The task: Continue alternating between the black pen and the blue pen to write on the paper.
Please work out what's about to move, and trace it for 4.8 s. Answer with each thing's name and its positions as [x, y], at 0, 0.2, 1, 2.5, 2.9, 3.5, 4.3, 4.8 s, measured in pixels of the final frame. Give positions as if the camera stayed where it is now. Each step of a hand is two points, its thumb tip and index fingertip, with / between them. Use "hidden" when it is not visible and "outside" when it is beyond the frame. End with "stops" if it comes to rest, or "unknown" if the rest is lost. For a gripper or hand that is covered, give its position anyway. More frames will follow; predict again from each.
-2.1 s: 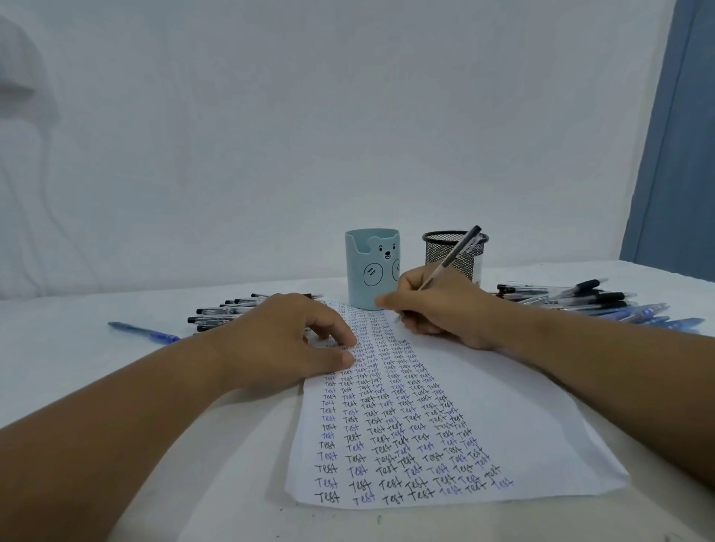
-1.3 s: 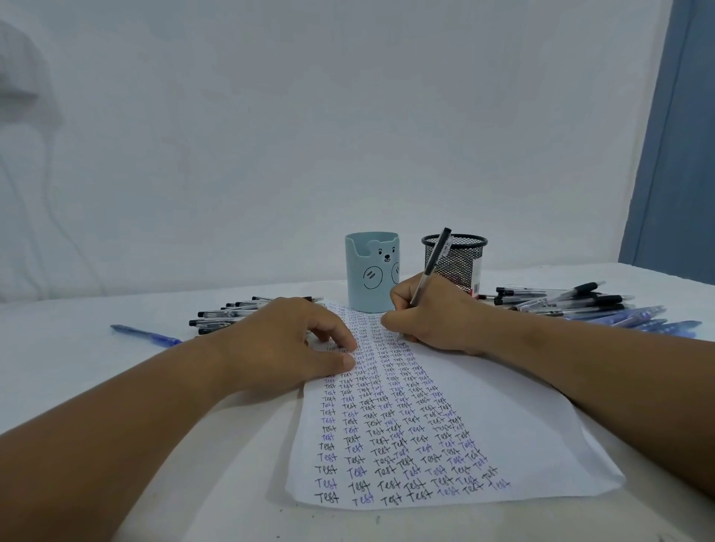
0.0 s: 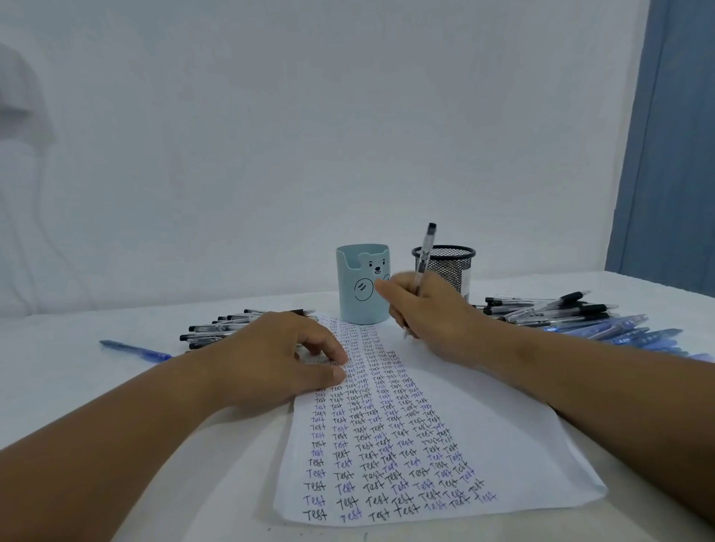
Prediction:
black pen with clear barrel: [420, 275] [392, 271] [383, 282] [388, 297] [508, 284] hidden hidden hidden
blue pen: [136, 350] [136, 350] [136, 350] [136, 350] [136, 350] [136, 350] [141, 355] [126, 232]
left hand: [349, 371]/[351, 361] [348, 370]/[350, 362] [348, 371]/[349, 362] [350, 369]/[349, 361] [363, 357]/[362, 353] [358, 359]/[365, 349] [134, 353]/[164, 344] [119, 236]/[143, 244]
right hand: [371, 275]/[394, 309] [378, 264]/[388, 277] [378, 286]/[377, 292] [385, 298]/[391, 312] [508, 284]/[495, 285] [531, 287]/[514, 287] [304, 388]/[294, 390] [310, 380]/[296, 378]

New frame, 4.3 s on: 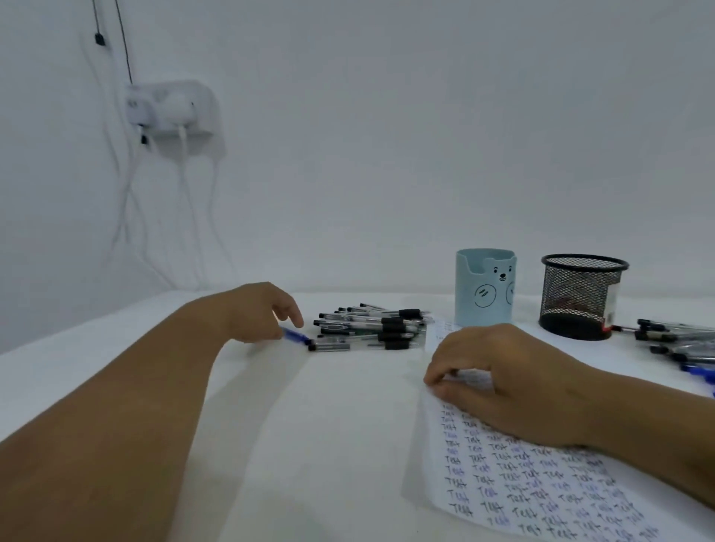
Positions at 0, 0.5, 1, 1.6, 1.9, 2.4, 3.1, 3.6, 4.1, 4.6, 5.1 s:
blue pen: [286, 333] [287, 230] [440, 288] [566, 302] [557, 306] [554, 307] [556, 305] [551, 304] [555, 267] [544, 275] [596, 293]
left hand: [279, 331]/[301, 327] [278, 233]/[296, 240] [403, 239]/[419, 264] [491, 377]/[491, 361] [490, 375]/[491, 367] [489, 376]/[490, 368] [488, 378]/[490, 368] [488, 376]/[489, 367] [489, 379]/[491, 369] [487, 377]/[491, 367] [464, 375]/[493, 365]
right hand: [432, 386]/[421, 387] [438, 379]/[424, 376] [462, 345]/[461, 335] [493, 307]/[512, 332] [499, 338]/[534, 344] [497, 336]/[529, 346] [503, 334]/[538, 335] [504, 334]/[538, 335] [521, 265]/[526, 281] [536, 274]/[527, 298] [595, 301]/[565, 292]

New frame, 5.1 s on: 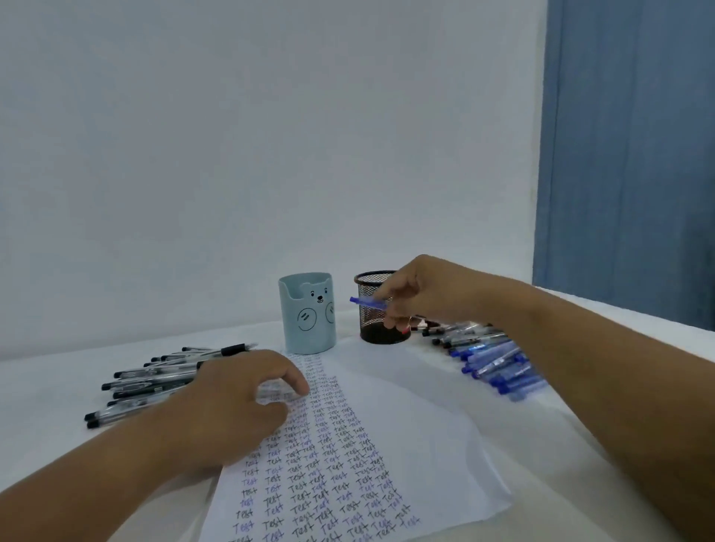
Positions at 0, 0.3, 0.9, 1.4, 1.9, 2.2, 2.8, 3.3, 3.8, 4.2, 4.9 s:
blue pen: [385, 306] [484, 327] hidden hidden hidden hidden hidden hidden hidden hidden hidden
black pen with clear barrel: hidden hidden hidden [199, 394] [168, 415] [163, 412] [268, 357] [302, 337] [369, 305] [362, 317] [359, 319]
left hand: [287, 405]/[310, 388] [314, 402]/[328, 379] [242, 374]/[260, 371] [200, 393]/[206, 375] [202, 404]/[201, 397] [194, 384]/[198, 399] [252, 338]/[261, 341] [245, 336]/[255, 326] [287, 366]/[295, 368] [287, 403]/[284, 395] [287, 403]/[285, 397]
right hand: [391, 312]/[370, 306] [488, 332]/[465, 325] [351, 342]/[327, 351] [298, 390]/[285, 395] [299, 395]/[285, 402] [301, 394]/[286, 401] [305, 346]/[302, 348] [332, 334]/[323, 334] [332, 316]/[348, 330] [318, 351]/[343, 353] [327, 355]/[345, 360]

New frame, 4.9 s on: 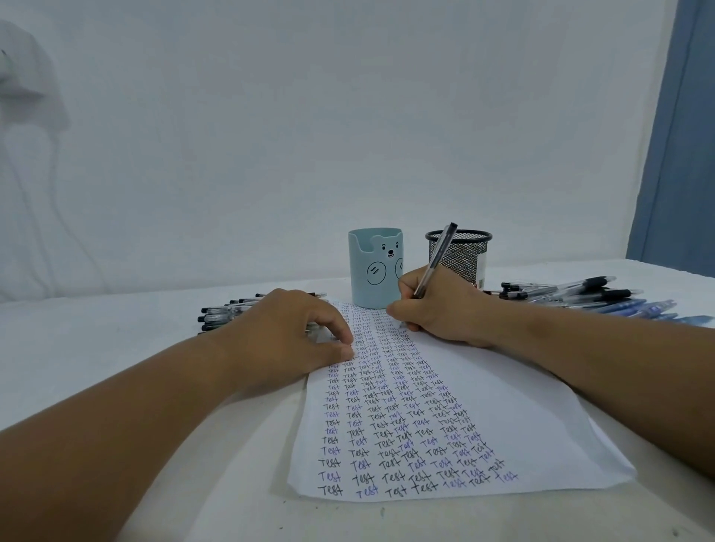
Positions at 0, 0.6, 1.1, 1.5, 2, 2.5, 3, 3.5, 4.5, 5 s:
black pen with clear barrel: [429, 274] [430, 273] [430, 272] [439, 256] [404, 255] [414, 262] [546, 273] [543, 281] stops
black pen with clear barrel: hidden hidden hidden hidden hidden hidden [262, 346] [262, 346] [236, 349] [318, 313]
left hand: [355, 349]/[353, 344] [355, 349]/[353, 344] [354, 348]/[353, 333] [329, 336]/[331, 329] [307, 321]/[311, 318] [303, 311]/[308, 308] [301, 318]/[308, 304] [295, 312]/[302, 299] [282, 322]/[254, 333] [338, 305]/[332, 319]
right hand: [393, 309]/[413, 314] [396, 310]/[419, 310] [398, 307]/[418, 308] [404, 250]/[420, 281] [395, 255]/[393, 257] [410, 263]/[398, 260] [547, 271]/[529, 273] [542, 277]/[530, 272] [371, 331]/[362, 334] [362, 302]/[354, 274]

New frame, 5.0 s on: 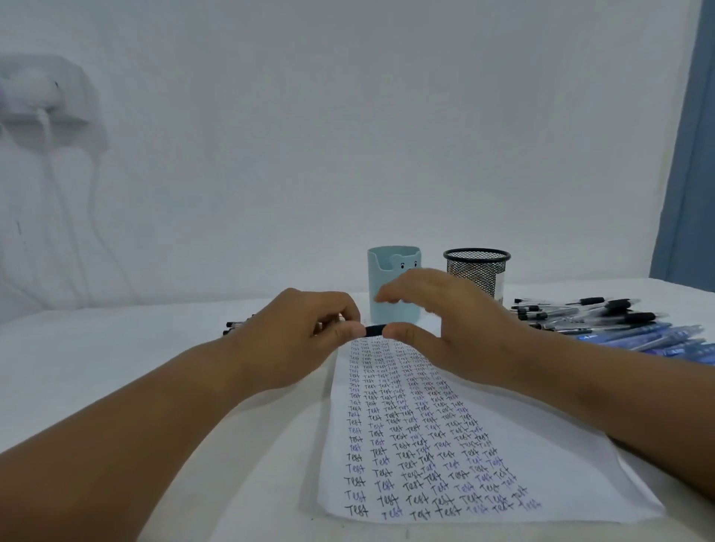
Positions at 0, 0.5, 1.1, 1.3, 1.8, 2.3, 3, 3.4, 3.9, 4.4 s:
black pen with clear barrel: [341, 332] [369, 295] [400, 268] [460, 287] [450, 298] [450, 297] [452, 297] [452, 296] [455, 294] [453, 277]
left hand: [360, 324]/[355, 338] [313, 263]/[347, 287] [333, 263]/[355, 282] [376, 354]/[379, 352] [387, 371]/[387, 365] stops
right hand: [384, 322]/[375, 293] [407, 309]/[394, 310] [399, 310]/[398, 300] [412, 296]/[424, 305] [401, 314]/[424, 331] [401, 315]/[423, 333] [409, 317]/[434, 328] [414, 315]/[435, 327] [407, 297]/[427, 325] [435, 252]/[419, 272]

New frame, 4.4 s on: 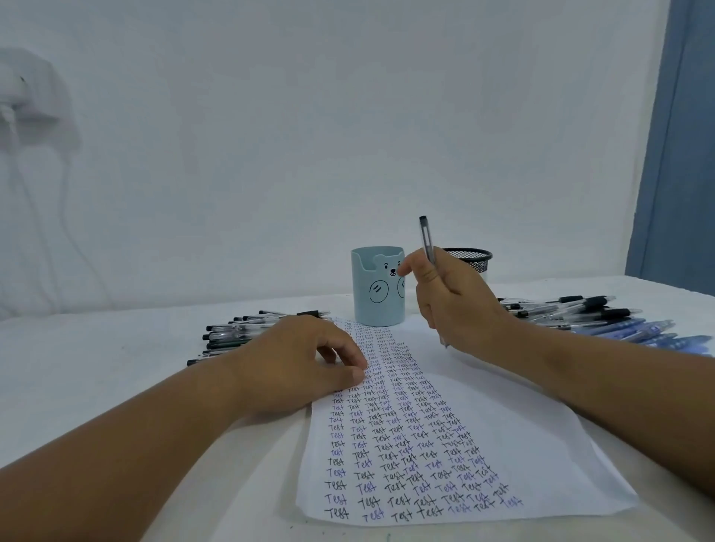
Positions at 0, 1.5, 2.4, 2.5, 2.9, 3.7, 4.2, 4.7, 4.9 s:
black pen with clear barrel: hidden hidden [258, 352] [258, 352] [247, 348] [354, 298] [368, 304] [420, 276] [434, 291]
left hand: [367, 371]/[370, 366] [369, 354]/[371, 366] [266, 347]/[276, 335] [262, 353]/[267, 339] [240, 339]/[257, 346] [291, 267]/[331, 290] [310, 283]/[344, 302] [357, 371]/[355, 368] [356, 372]/[355, 365]
right hand: [416, 252]/[402, 272] [541, 289]/[525, 293] [356, 363]/[344, 354] [358, 369]/[349, 366] [360, 368]/[351, 367] [378, 308]/[377, 320] [386, 311]/[381, 314] [396, 302]/[406, 308] [392, 315]/[403, 316]

